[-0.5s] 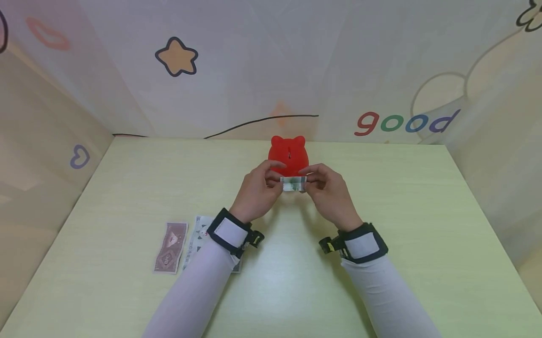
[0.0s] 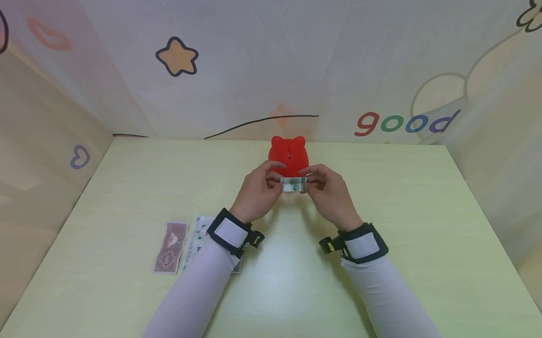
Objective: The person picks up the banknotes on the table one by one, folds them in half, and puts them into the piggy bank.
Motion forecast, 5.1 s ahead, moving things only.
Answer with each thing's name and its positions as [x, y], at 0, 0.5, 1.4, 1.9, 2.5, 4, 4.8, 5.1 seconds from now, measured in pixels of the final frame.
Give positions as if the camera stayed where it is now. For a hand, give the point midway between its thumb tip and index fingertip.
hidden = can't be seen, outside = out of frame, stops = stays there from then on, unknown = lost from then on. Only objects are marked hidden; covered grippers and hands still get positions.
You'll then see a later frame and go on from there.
green and white banknote: [294, 185] [294, 184] [292, 181] [293, 182] [293, 180] [296, 181] [298, 179] [305, 174]
left hand: [288, 177] [290, 181] [292, 178] [294, 181] [295, 184] [296, 184] [295, 185] [292, 175]

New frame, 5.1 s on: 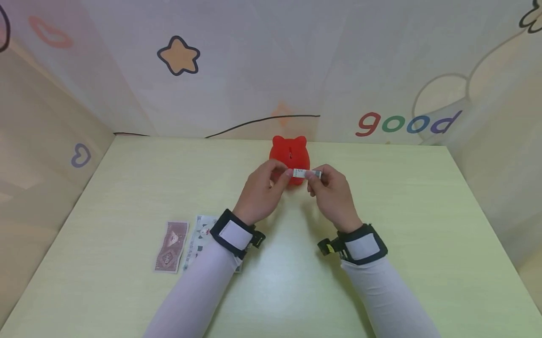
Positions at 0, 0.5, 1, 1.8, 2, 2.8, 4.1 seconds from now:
green and white banknote: [306, 174] [314, 171] [318, 167] [299, 150] [300, 142] hidden hidden
right hand: [307, 176] [316, 171] [319, 162] [298, 142] [296, 142] [292, 149] [289, 151]

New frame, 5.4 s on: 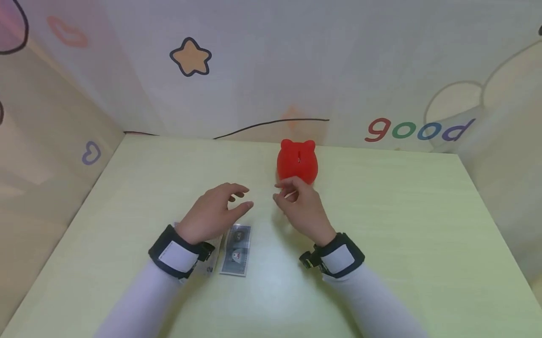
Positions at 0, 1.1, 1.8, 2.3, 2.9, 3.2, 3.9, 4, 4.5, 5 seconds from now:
blue-gray banknote: [236, 250] [238, 251] [257, 226] [280, 203] [296, 185] [300, 182] stops
left hand: [256, 197] [253, 215] [250, 197] [275, 198] [290, 183] [296, 180] [292, 181] stops
right hand: [279, 191] [253, 222] [270, 203] [295, 182] [316, 171] [314, 179] [312, 181] stops

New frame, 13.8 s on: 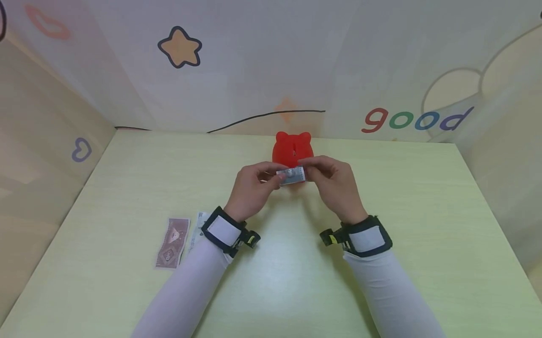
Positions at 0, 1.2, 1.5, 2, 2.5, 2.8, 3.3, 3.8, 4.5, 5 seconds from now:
blue-gray banknote: [291, 176] [292, 173] [292, 173] [292, 174] [293, 174] [293, 174] [292, 176] [292, 177] [292, 176] [320, 155]
left hand: [290, 173] [287, 170] [287, 170] [288, 173] [288, 173] [288, 174] [293, 177] [293, 179] [296, 177] [303, 175]
right hand: [304, 166] [303, 169] [302, 169] [300, 172] [300, 172] [302, 173] [299, 175] [296, 176] [298, 176] [321, 152]

